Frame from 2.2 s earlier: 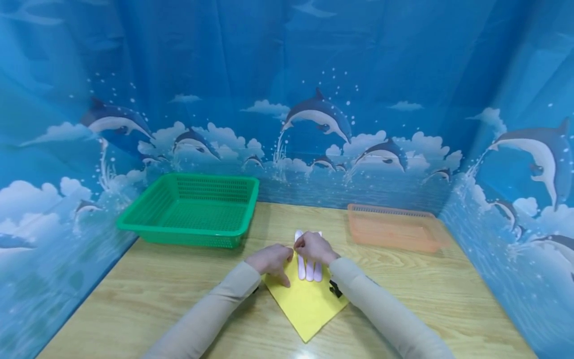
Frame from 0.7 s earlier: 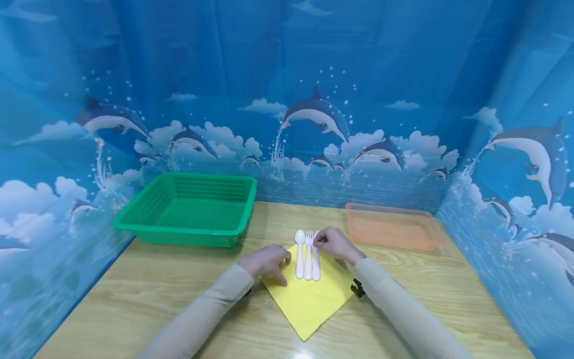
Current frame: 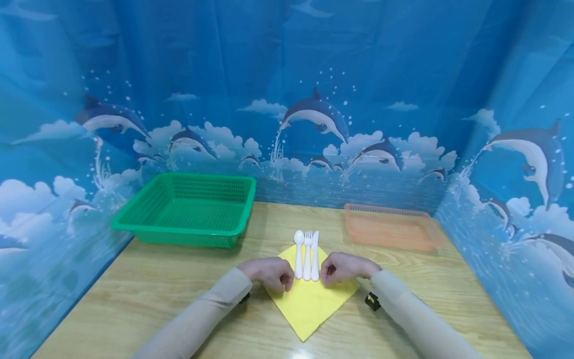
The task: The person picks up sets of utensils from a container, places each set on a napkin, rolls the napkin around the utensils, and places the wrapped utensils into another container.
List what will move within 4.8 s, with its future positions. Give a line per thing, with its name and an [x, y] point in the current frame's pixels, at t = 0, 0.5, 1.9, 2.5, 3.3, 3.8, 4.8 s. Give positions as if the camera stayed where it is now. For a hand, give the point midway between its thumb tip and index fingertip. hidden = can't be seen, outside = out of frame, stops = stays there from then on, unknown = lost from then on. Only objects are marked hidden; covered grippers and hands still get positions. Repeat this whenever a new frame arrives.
yellow napkin: [308, 289] [308, 289] [308, 271] [308, 264] [307, 263] [307, 263] [313, 264]
left hand: [281, 291] [278, 301] [288, 283] [287, 258] [289, 256] [292, 256] [310, 264]
right hand: [325, 284] [326, 292] [324, 282] [326, 263] [321, 256] stops

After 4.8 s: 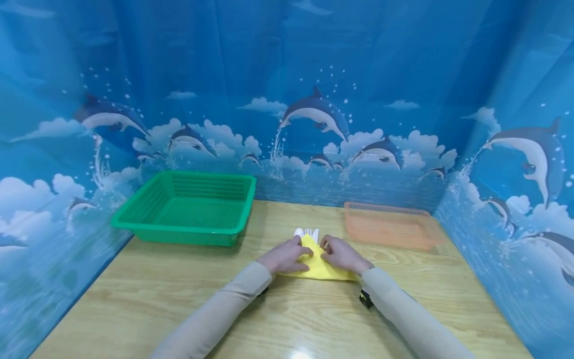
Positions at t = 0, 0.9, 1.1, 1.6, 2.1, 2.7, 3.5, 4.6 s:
right hand: [321, 253] [317, 255] [318, 259] [318, 258] [317, 257] [319, 261] [318, 266] [314, 253]

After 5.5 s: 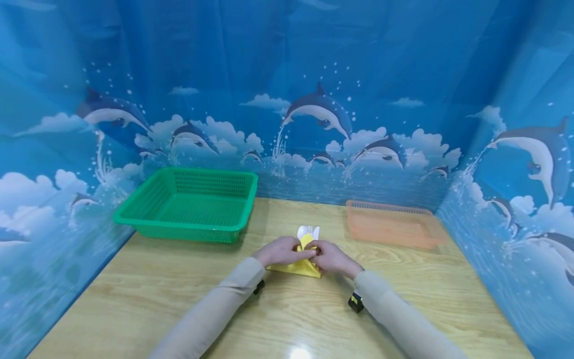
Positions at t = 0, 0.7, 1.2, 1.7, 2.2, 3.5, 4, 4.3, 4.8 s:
yellow napkin: [305, 262] [301, 257] [301, 259] [299, 258] [297, 258] stops
left hand: [305, 258] [294, 268] [291, 268] [290, 269] [289, 269] [283, 264] [286, 266] stops
right hand: [307, 255] [298, 257] [300, 253] [298, 255] [297, 255] [294, 259] stops

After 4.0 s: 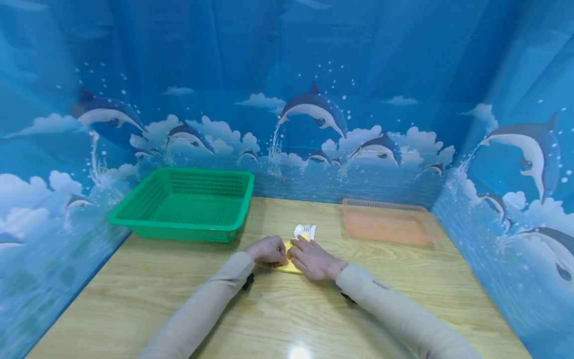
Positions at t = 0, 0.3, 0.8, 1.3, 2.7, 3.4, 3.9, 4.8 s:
yellow napkin: [291, 258] [291, 257] [291, 257] [288, 255] [298, 257] [302, 256] stops
left hand: [283, 264] [284, 265] [284, 266] [281, 257] [291, 259] [294, 260] [301, 257] [296, 257]

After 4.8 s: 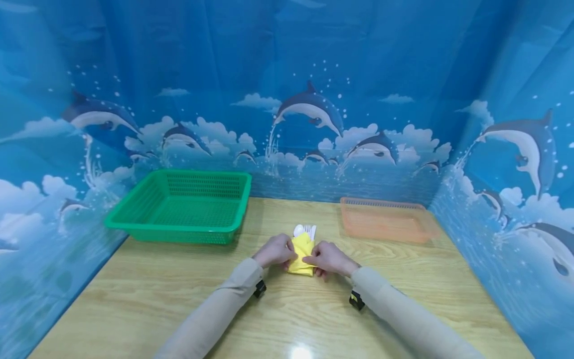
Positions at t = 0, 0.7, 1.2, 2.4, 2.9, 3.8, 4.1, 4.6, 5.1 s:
yellow napkin: [301, 255] [298, 246] [299, 229] [300, 234] [301, 237] stops
white plastic utensil set: [304, 232] [295, 219] [296, 197] [296, 201] [295, 204] stops
left hand: [294, 257] [301, 252] [303, 238] [306, 241] [309, 244] stops
right hand: [308, 265] [307, 257] [309, 243] [312, 250] [314, 252] stops

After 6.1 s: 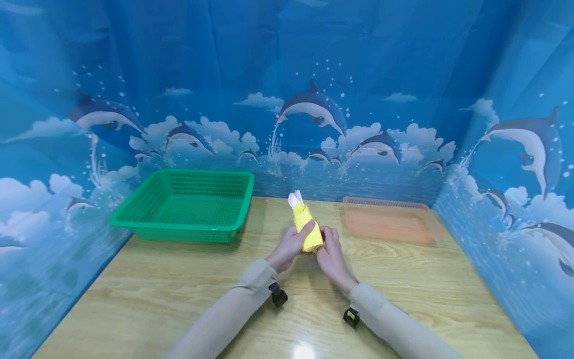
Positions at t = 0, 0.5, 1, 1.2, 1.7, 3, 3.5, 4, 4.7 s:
white plastic utensil set: [295, 200] [297, 201] [309, 198] [310, 198] [306, 200] [310, 196] [312, 196] [313, 197] [308, 194]
left hand: [315, 228] [313, 231] [309, 228] [313, 226] [314, 222] [311, 241] [317, 242] stops
right hand: [315, 237] [313, 240] [304, 247] [304, 247] [303, 252] [311, 244] [316, 218] [321, 212] [319, 223]

